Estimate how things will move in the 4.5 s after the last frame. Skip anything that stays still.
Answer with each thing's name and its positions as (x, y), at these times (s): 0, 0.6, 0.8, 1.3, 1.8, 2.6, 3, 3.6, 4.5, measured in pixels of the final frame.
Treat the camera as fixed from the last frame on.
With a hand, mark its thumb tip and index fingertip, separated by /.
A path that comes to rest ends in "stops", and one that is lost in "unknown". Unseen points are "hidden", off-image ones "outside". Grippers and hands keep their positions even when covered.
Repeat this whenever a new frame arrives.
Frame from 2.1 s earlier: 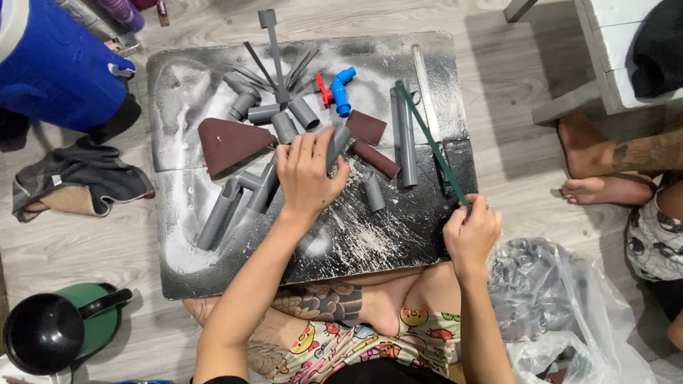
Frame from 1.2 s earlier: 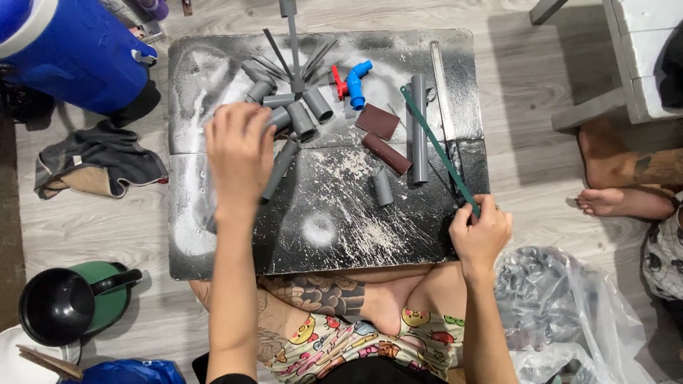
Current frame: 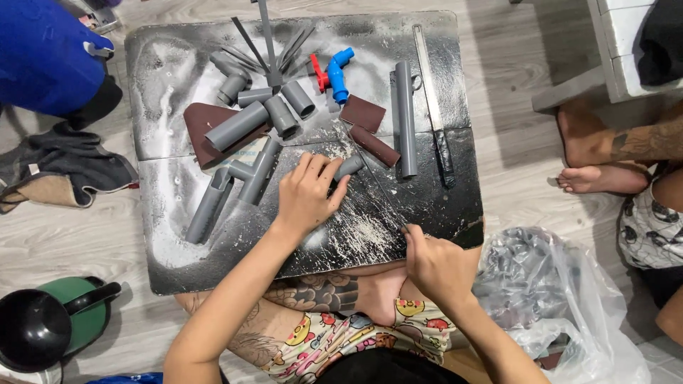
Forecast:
right hand: (412, 235)/(409, 230) (416, 249)/(390, 220) (413, 249)/(390, 220) (416, 246)/(393, 219) (418, 247)/(399, 215) (411, 246)/(395, 219) (416, 245)/(391, 222) (416, 244)/(393, 218) (413, 238)/(392, 210)

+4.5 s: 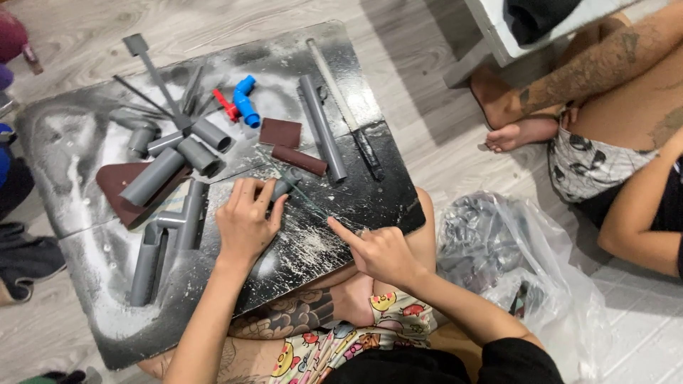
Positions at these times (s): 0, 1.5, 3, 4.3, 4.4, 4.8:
green hacksaw blade: (302, 196) (283, 188) (291, 169) (486, 42) (477, 46) (470, 44)
short gray PVC pipe: (282, 186) (282, 193) (280, 201) (281, 189) stops
left hand: (283, 191)/(273, 182) (286, 197)/(272, 189) (276, 210)/(266, 200) (284, 196)/(276, 182) stops
right hand: (356, 239)/(326, 219) (343, 229)/(314, 207) (341, 219)/(325, 201) (520, 8)/(501, 9) (510, 13)/outside (501, 9)/outside

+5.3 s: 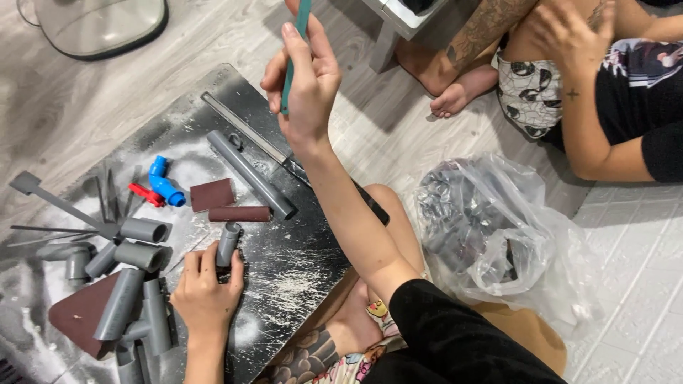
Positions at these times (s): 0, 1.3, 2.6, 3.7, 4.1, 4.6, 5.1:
green hacksaw blade: (302, 21) (321, 48) (262, 206) (202, 70) (174, 128) (165, 121) (173, 107)
left hand: (229, 252)/(213, 244) (192, 271)/(188, 241) (197, 270)/(205, 283) (198, 269)/(198, 254) (199, 274)/(198, 259) (196, 273)/(205, 259) (186, 278)/(205, 269)
right hand: (291, 34)/outside (311, 55)/(309, 25) (317, 253)/(301, 258) (243, 147)/(227, 151) (239, 169)/(229, 168) (236, 168)/(225, 167) (234, 161)/(225, 161)

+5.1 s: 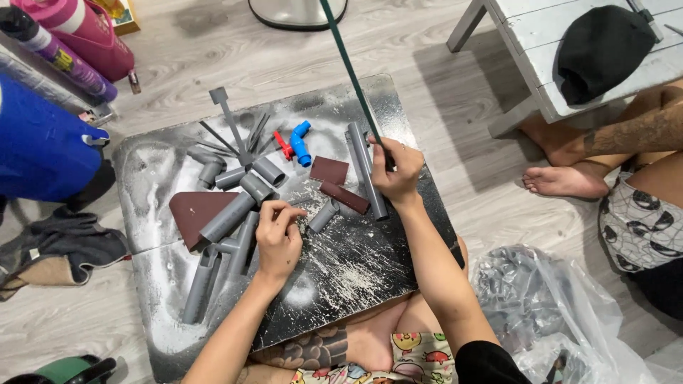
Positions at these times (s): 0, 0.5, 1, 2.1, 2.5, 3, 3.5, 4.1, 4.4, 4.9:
green hacksaw blade: (354, 80) (352, 77) (333, 88) (326, 130) (330, 161) stops
left hand: (286, 218)/(306, 218) (287, 218)/(305, 221) (284, 219)/(303, 223) (303, 211)/(310, 201) (304, 217)/(305, 204) (313, 224)/(312, 216) (320, 232)/(316, 221) (337, 243)/(341, 230) (335, 240)/(337, 232) (329, 239)/(336, 229)
right hand: (376, 142)/(368, 139) (374, 142)/(366, 138) (364, 145)/(360, 142) (347, 172)/(348, 165) (362, 131)/(365, 112) (583, 65)/(669, 42) (616, 76)/outside (580, 54)/outside (580, 56)/outside (603, 72)/(655, 55)

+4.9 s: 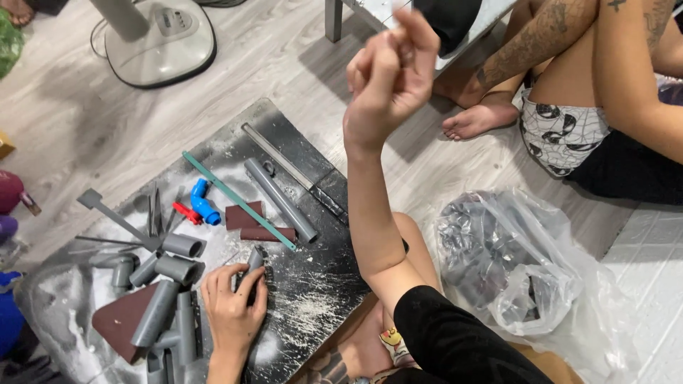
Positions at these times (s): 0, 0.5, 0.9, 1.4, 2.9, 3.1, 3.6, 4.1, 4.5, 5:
green hacksaw blade: (239, 201) (239, 201) (239, 201) (239, 201) (239, 201) (239, 201) (239, 201) (239, 201) (239, 201) (212, 200)
short gray PVC pipe: (255, 266) (253, 265) (254, 265) (255, 265) (252, 271) (251, 271) (244, 270) (238, 273) (250, 258) (230, 273)
left hand: (259, 282)/(261, 269) (260, 282)/(259, 269) (263, 282)/(262, 271) (258, 287)/(261, 271) (254, 293)/(258, 276) (254, 294)/(257, 276) (251, 287)/(243, 269) (235, 293)/(237, 283) (238, 272)/(236, 251) (228, 277)/(209, 267)
right hand: (383, 41)/(402, 15) (412, 26)/outside (431, 26)/outside (342, 65)/outside (421, 49)/outside (412, 54)/outside (416, 51)/outside (390, 47)/(380, 40) (311, 132)/(302, 133) (259, 249)/(251, 241)

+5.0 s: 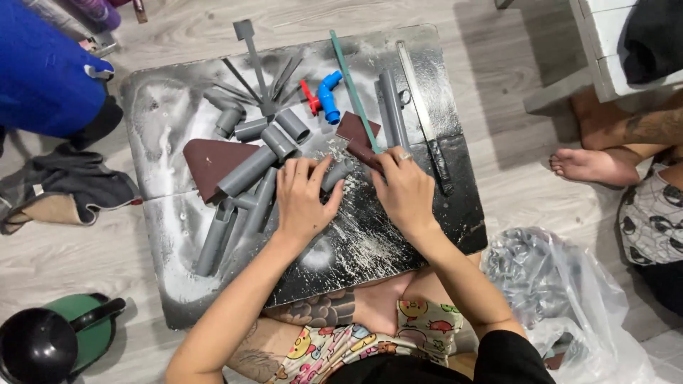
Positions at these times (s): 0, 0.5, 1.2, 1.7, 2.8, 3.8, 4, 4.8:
green hacksaw blade: (356, 98) (365, 117) (375, 89) (450, 82) (357, 162) (343, 155) (360, 181) (338, 159)
short gray PVC pipe: (335, 176) (334, 176) (340, 175) (339, 179) (359, 175) (354, 177) (352, 176) (348, 177)
rolled maroon sandpaper: (365, 156) (365, 156) (376, 175) (416, 141) stops
left hand: (342, 179)/(330, 160) (340, 180)/(334, 167) (331, 175)/(338, 167) (346, 190)/(337, 184) (359, 184)/(353, 178) (356, 184)/(350, 177) (354, 184)/(348, 177) (349, 183)/(344, 179)
right hand: (376, 170)/(376, 158) (400, 182)/(403, 155) (377, 190)/(402, 174) (411, 159)/(447, 148) (408, 224)/(383, 191) (397, 215)/(366, 182) (417, 238)/(385, 204) (401, 217)/(366, 188)

